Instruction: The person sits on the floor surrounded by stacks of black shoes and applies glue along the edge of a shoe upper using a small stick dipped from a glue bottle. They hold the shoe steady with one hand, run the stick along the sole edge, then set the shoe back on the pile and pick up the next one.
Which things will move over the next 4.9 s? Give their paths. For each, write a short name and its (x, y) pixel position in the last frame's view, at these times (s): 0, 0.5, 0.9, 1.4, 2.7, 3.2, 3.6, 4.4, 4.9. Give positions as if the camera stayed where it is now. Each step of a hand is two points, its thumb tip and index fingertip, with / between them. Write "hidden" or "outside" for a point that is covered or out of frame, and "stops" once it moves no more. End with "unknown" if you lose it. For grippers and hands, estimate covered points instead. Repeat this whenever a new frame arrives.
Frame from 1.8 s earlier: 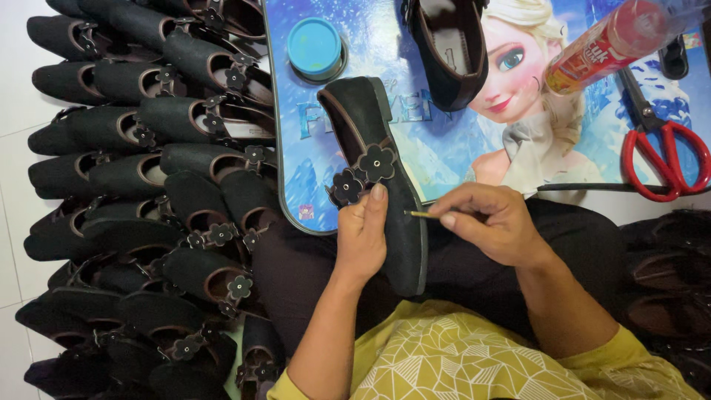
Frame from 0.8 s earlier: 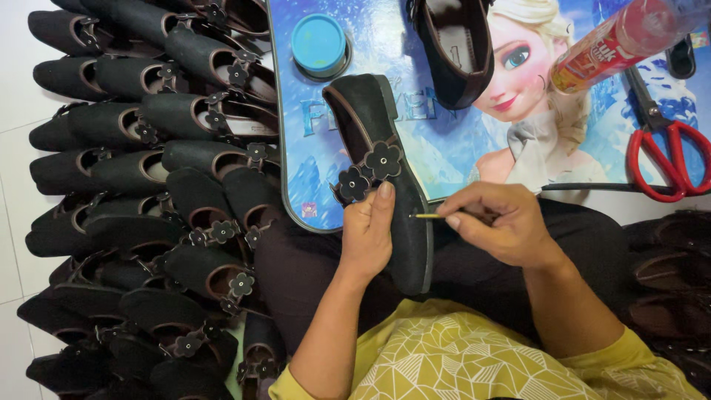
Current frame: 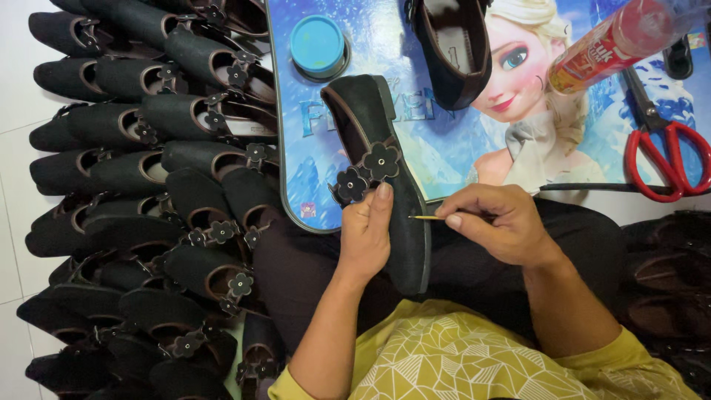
right hand: (453, 219)/(445, 214) (452, 221)/(445, 215) (452, 217)/(448, 208) (451, 220)/(446, 212) (449, 221)/(444, 212) (450, 221)/(443, 212) (449, 216)/(444, 207) (449, 203)/(442, 207) (449, 215)/(446, 208)

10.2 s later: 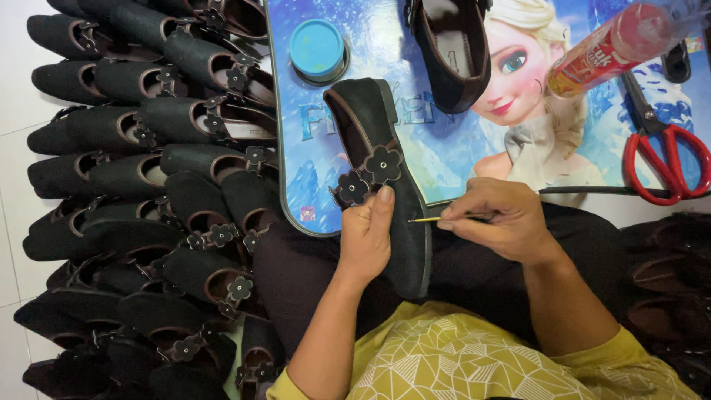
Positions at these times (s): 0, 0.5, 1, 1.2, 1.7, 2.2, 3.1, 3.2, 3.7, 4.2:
black suede shoe with flower strap: (389, 180) (389, 180) (389, 180) (388, 180) (366, 210) (317, 264) (340, 261) (342, 260) (346, 258) (344, 253)
small thin glue stick: (439, 219) (441, 209) (441, 217) (441, 213) (517, 210) (435, 246) (443, 236) (439, 239) (447, 236) (450, 232)
left hand: (386, 192)/(385, 227) (386, 192)/(386, 228) (387, 193)/(384, 228) (387, 193)/(383, 229) (428, 266)/(396, 208) (417, 240)/(392, 205) (435, 227)/(409, 179) (436, 225)/(404, 174) (439, 218)/(410, 166) (438, 228)/(421, 191)
right hand: (451, 226)/(451, 216) (456, 213)/(453, 209) (454, 218)/(450, 215) (454, 213)/(452, 213) (525, 216)/(522, 208) (447, 256)/(450, 242) (458, 242)/(453, 234) (455, 244)/(451, 238) (461, 240)/(454, 234) (464, 237)/(459, 230)

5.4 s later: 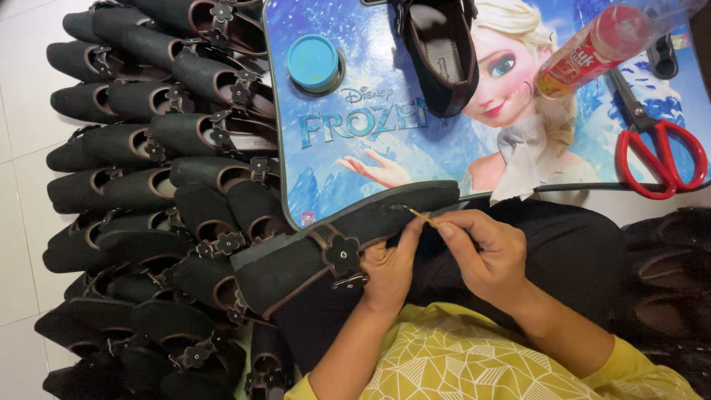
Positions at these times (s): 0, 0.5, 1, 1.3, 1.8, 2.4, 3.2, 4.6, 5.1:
black suede shoe with flower strap: (339, 241) (340, 244) (341, 245) (340, 242) (344, 227) (345, 225) (351, 219) (359, 204) (360, 203)
small thin glue stick: (430, 221) (435, 209) (439, 211) (433, 216) (430, 206) (433, 202) (437, 189) stops
left hand: (421, 221)/(407, 196) (426, 216)/(403, 179) (426, 202)/(395, 153) (421, 212)/(388, 167) (421, 203)/(404, 169) (420, 201)/(397, 165) (413, 216)/(399, 192) (395, 195)/(382, 165) (395, 195)/(375, 170)
right hand: (446, 226)/(443, 221) (446, 222)/(449, 206) (455, 215)/(448, 209) (442, 230)/(445, 215) (440, 216)/(441, 206) (444, 207)/(441, 202) (444, 193)/(445, 188) (443, 205)/(445, 195) (443, 205)/(446, 192)

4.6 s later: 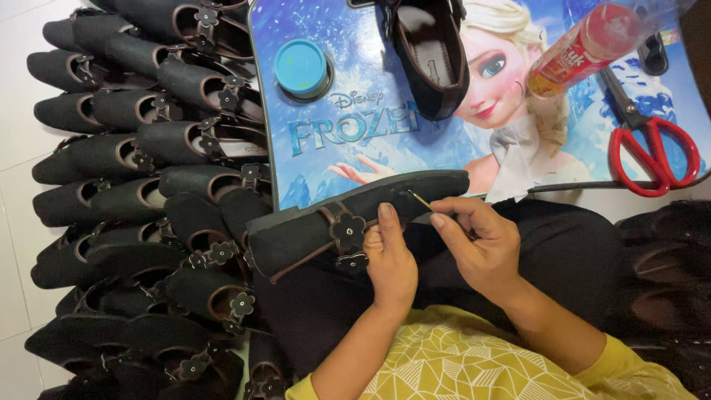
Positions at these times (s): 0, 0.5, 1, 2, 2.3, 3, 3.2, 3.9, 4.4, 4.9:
left hand: (388, 209)/(373, 177) (387, 209)/(366, 183) (390, 208)/(391, 185) (395, 207)/(389, 182) (397, 207)/(403, 188) (396, 207)/(389, 185) (396, 207)/(380, 182) (395, 206)/(392, 187) (395, 203)/(398, 184) (394, 201)/(386, 177)

